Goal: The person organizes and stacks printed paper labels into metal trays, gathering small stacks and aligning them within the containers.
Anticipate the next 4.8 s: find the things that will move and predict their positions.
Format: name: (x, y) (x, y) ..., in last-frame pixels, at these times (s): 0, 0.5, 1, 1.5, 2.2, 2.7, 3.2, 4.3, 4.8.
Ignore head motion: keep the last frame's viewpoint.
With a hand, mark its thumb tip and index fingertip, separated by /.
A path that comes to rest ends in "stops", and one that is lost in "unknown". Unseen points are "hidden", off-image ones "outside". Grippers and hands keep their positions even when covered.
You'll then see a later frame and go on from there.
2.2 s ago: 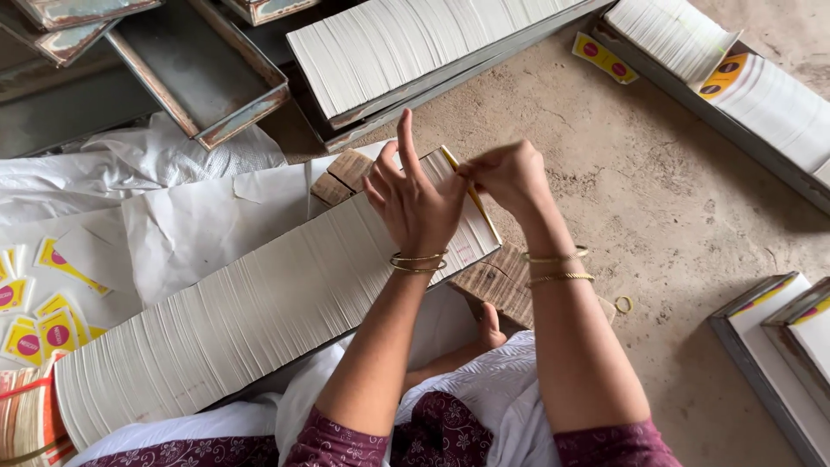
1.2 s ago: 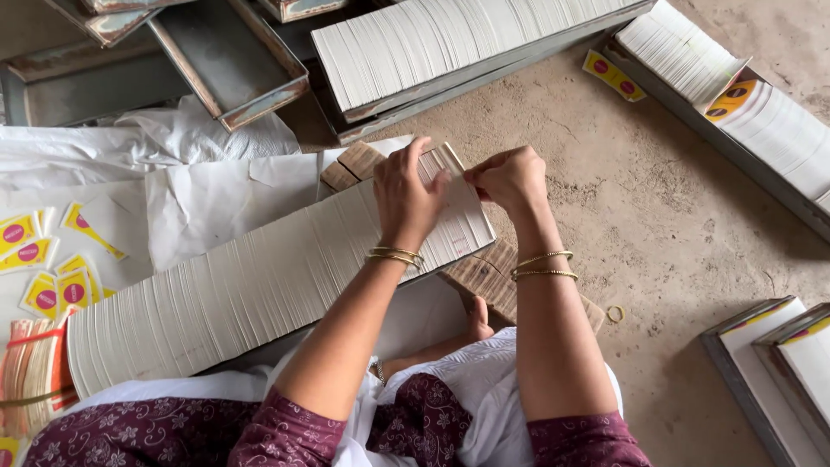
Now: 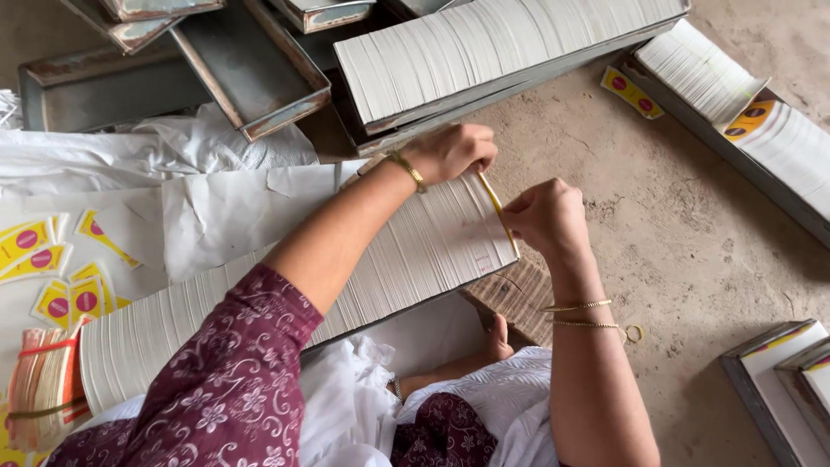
metal tray packed with paper labels: (305, 279) (305, 279) (305, 279) (305, 279) (305, 279) (318, 289) (317, 289) outside outside
left hand: (488, 165)/(475, 168) (479, 156)/(468, 161) (469, 173)/(443, 142) (467, 167)/(443, 142) (346, 221)/(326, 179) (130, 310)/(84, 349) (120, 308)/(106, 340) outside outside
right hand: (502, 212)/(507, 207) (507, 221)/(509, 215) (481, 166)/(489, 165) (498, 188)/(503, 182) (518, 230)/(517, 223) (490, 206)/(514, 215) (485, 215)/(510, 217) outside unknown

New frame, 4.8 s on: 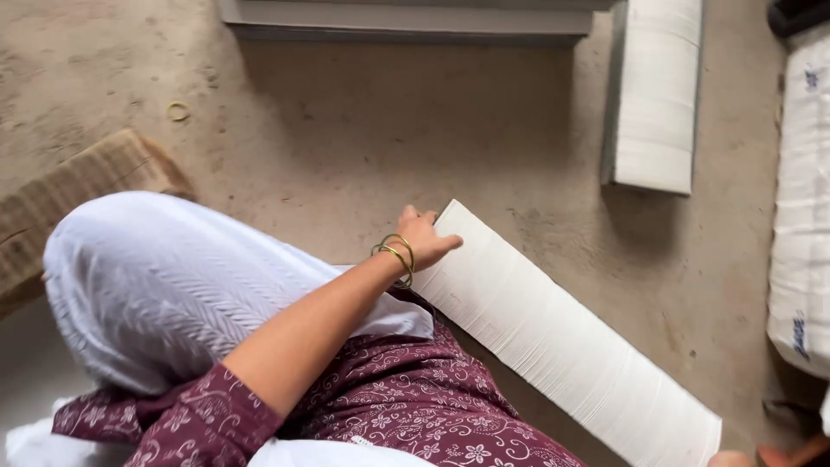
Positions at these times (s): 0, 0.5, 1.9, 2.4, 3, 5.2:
metal tray packed with paper labels: (564, 344) (546, 339) (493, 328) hidden hidden hidden
stacked pair of label-filled metal trays: (415, 16) (415, 16) (504, 18) outside outside hidden
left hand: (457, 241)/(430, 221) (469, 289)/(447, 251) unknown

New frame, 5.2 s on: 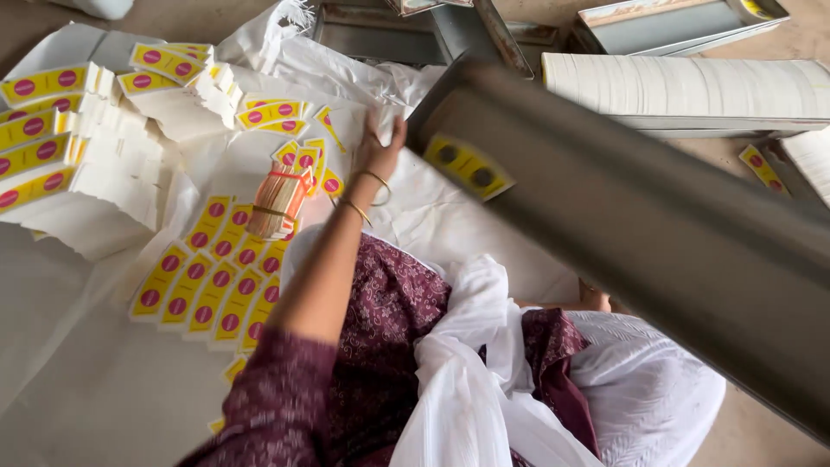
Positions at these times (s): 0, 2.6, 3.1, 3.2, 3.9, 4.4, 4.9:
long grey metal tray: (635, 227) (557, 206) stops
small stack of yellow printed labels: (156, 88) (156, 88) (156, 88) (156, 88) (177, 98) (168, 106) (156, 124)
yellow label with black circles: (467, 167) (256, 304) stops
left hand: (402, 121)/(368, 105) (170, 90)/(166, 32) (116, 73)/(91, 58) (101, 53)/(84, 64) (156, 128)/(148, 115) (119, 99)/(140, 118) (111, 118)/(117, 128)

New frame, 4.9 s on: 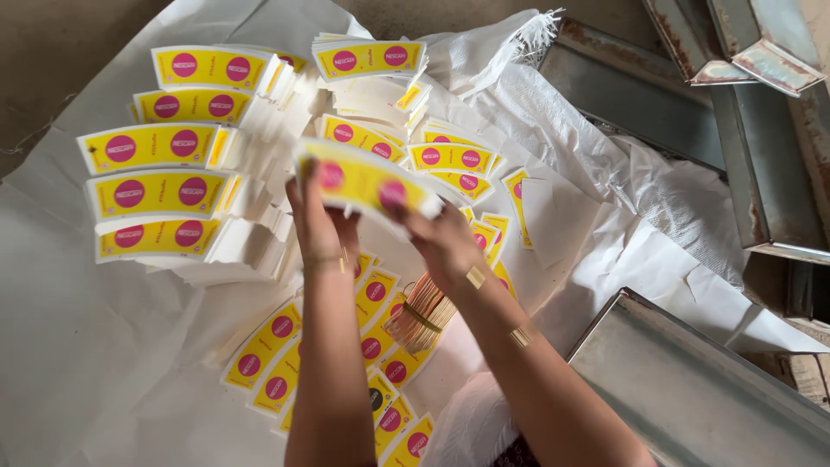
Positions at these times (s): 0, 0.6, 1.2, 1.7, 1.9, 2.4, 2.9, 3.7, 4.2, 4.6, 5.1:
small stack of yellow printed labels: (363, 185) outside outside outside outside outside outside outside outside outside outside
left hand: (320, 172)/(309, 161) outside outside outside outside outside outside outside outside outside outside
right hand: (403, 214)/(408, 189) outside outside outside outside outside outside outside outside outside outside

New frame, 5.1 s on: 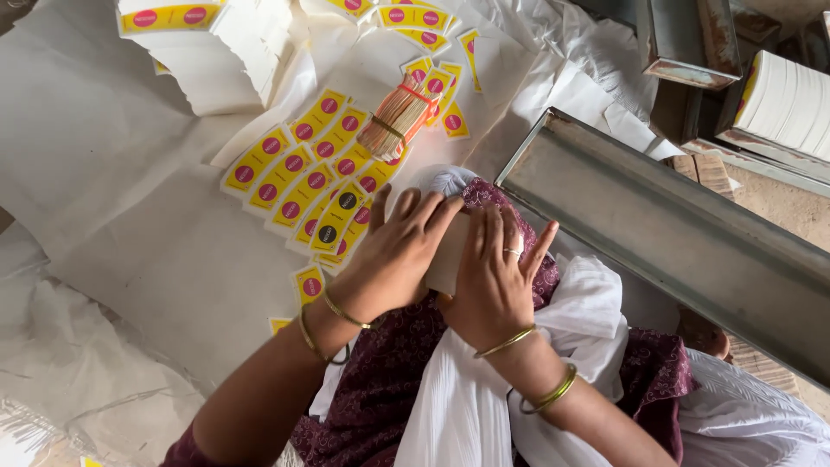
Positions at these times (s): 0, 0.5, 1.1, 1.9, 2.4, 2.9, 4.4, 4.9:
small stack of yellow printed labels: (444, 253) (430, 248) (436, 253) (453, 255) (442, 253) (430, 239) (557, 155) (534, 154)
left hand: (424, 262)/(452, 194) (339, 258)/(360, 210) (419, 281)/(456, 188) (438, 282)/(463, 192) (412, 259)/(451, 194) (322, 231)/(336, 183) (527, 121)/(532, 85) (492, 164)/(514, 122)
right hand: (438, 292)/(476, 200) (423, 289)/(451, 201) (433, 306)/(462, 205) (554, 230)/(538, 172) (431, 293)/(477, 194) (425, 281)/(459, 198) (530, 154)/(592, 180) (547, 169)/(577, 167)

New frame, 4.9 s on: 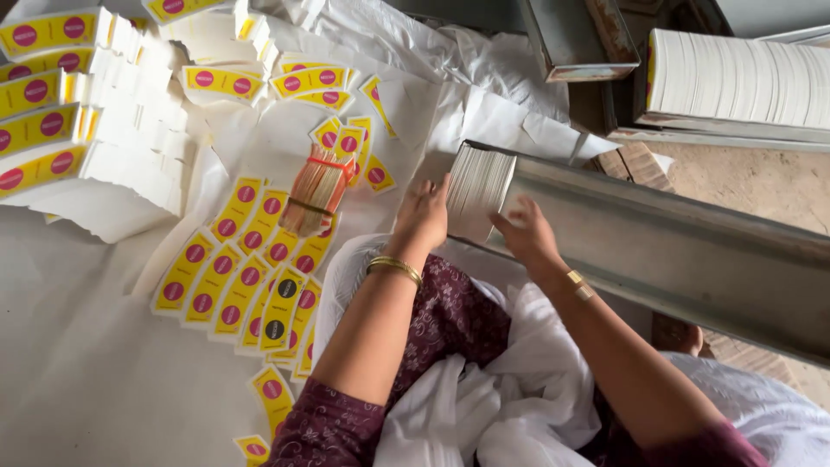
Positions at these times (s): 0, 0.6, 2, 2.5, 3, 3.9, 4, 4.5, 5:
long grey metal tray: (648, 246) (628, 243) (583, 218) (596, 221) (601, 227) (655, 260) stops
small stack of yellow printed labels: (477, 192) (453, 187) (442, 205) (440, 203) (445, 207) (442, 216) (447, 216) (438, 219) (435, 219)
left hand: (436, 219)/(446, 173) (432, 160)/(420, 183) (477, 239)/(472, 214) (462, 220)/(493, 217) (457, 238)/(468, 242) (445, 230)/(480, 213) (445, 230)/(481, 207) (450, 228)/(461, 189) (449, 222)/(449, 182)
right hand: (488, 216)/(521, 200) (812, 288)/outside (784, 253)/(795, 250) (782, 252)/(804, 256) (782, 259)/(811, 259) (483, 210)/(495, 203) (475, 206)/(490, 203) (453, 232)/(463, 204) (442, 240)/(459, 197)

